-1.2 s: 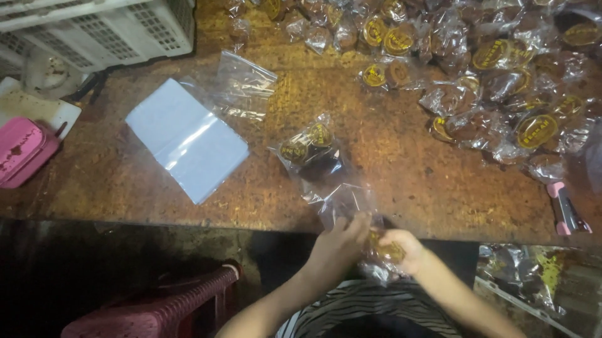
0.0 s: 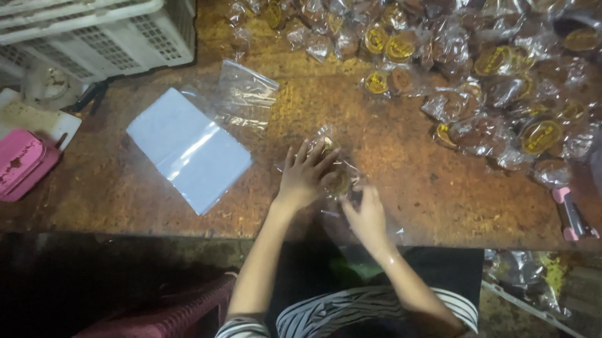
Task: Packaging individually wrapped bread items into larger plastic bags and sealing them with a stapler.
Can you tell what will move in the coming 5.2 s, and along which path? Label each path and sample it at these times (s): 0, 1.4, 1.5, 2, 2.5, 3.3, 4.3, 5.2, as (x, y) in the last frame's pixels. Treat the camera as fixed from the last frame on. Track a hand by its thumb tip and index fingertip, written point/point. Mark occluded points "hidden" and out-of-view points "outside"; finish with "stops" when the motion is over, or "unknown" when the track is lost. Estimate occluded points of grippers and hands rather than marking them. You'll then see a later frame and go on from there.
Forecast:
wrapped bread with yellow label: (337, 182) (326, 174) stops
wrapped bread with yellow label: (540, 137) (540, 137) (541, 139) (454, 140) (462, 195) (391, 237) (341, 207) (343, 201)
left hand: (336, 178)/(338, 156) (399, 268)/(411, 219) (402, 275)/(428, 254) (369, 261)/(384, 255) (377, 238)/(367, 239) (369, 250)/(375, 224) (396, 278)/(415, 254) (348, 213)/(342, 184)
right hand: (341, 200)/(353, 187) (523, 150)/(560, 118) (522, 142)/(555, 134) (441, 142)/(471, 129) (452, 202)/(464, 179) (397, 226)/(385, 228) (336, 208)/(339, 186) (343, 210)/(354, 189)

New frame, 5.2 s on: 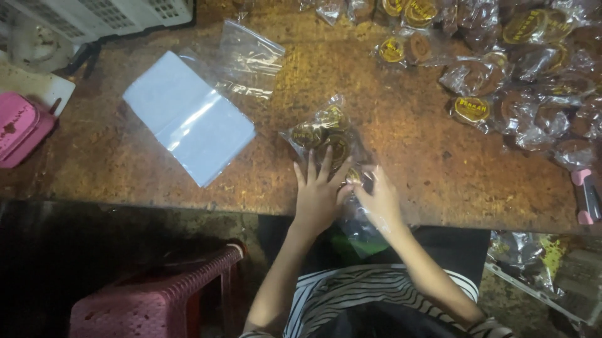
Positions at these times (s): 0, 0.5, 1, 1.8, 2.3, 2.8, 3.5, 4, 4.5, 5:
wrapped bread with yellow label: (351, 177) (325, 180) (325, 180) (336, 180) (336, 180) (336, 180) (336, 180) (336, 180) (336, 180) hidden
wrapped bread with yellow label: (471, 109) (471, 109) (471, 109) (471, 109) (465, 118) (483, 112) (406, 239) (381, 204) (378, 185) (382, 180)
left hand: (356, 188)/(351, 158) (384, 225)/(354, 170) (392, 231)/(354, 173) (390, 224)/(355, 170) (399, 256)/(397, 206) (380, 236)/(377, 238) (395, 248)/(396, 218) (390, 236)/(399, 224) (389, 241)/(402, 230) (376, 196)/(384, 170)
right hand: (350, 186)/(363, 165) (351, 223)/(344, 201) (347, 213)/(343, 201) (493, 154)/(481, 146) (454, 128)/(475, 116) (470, 117)/(497, 116) (404, 224)/(400, 225) (399, 216)/(390, 213) (377, 192)/(381, 181) (388, 218)/(390, 217)

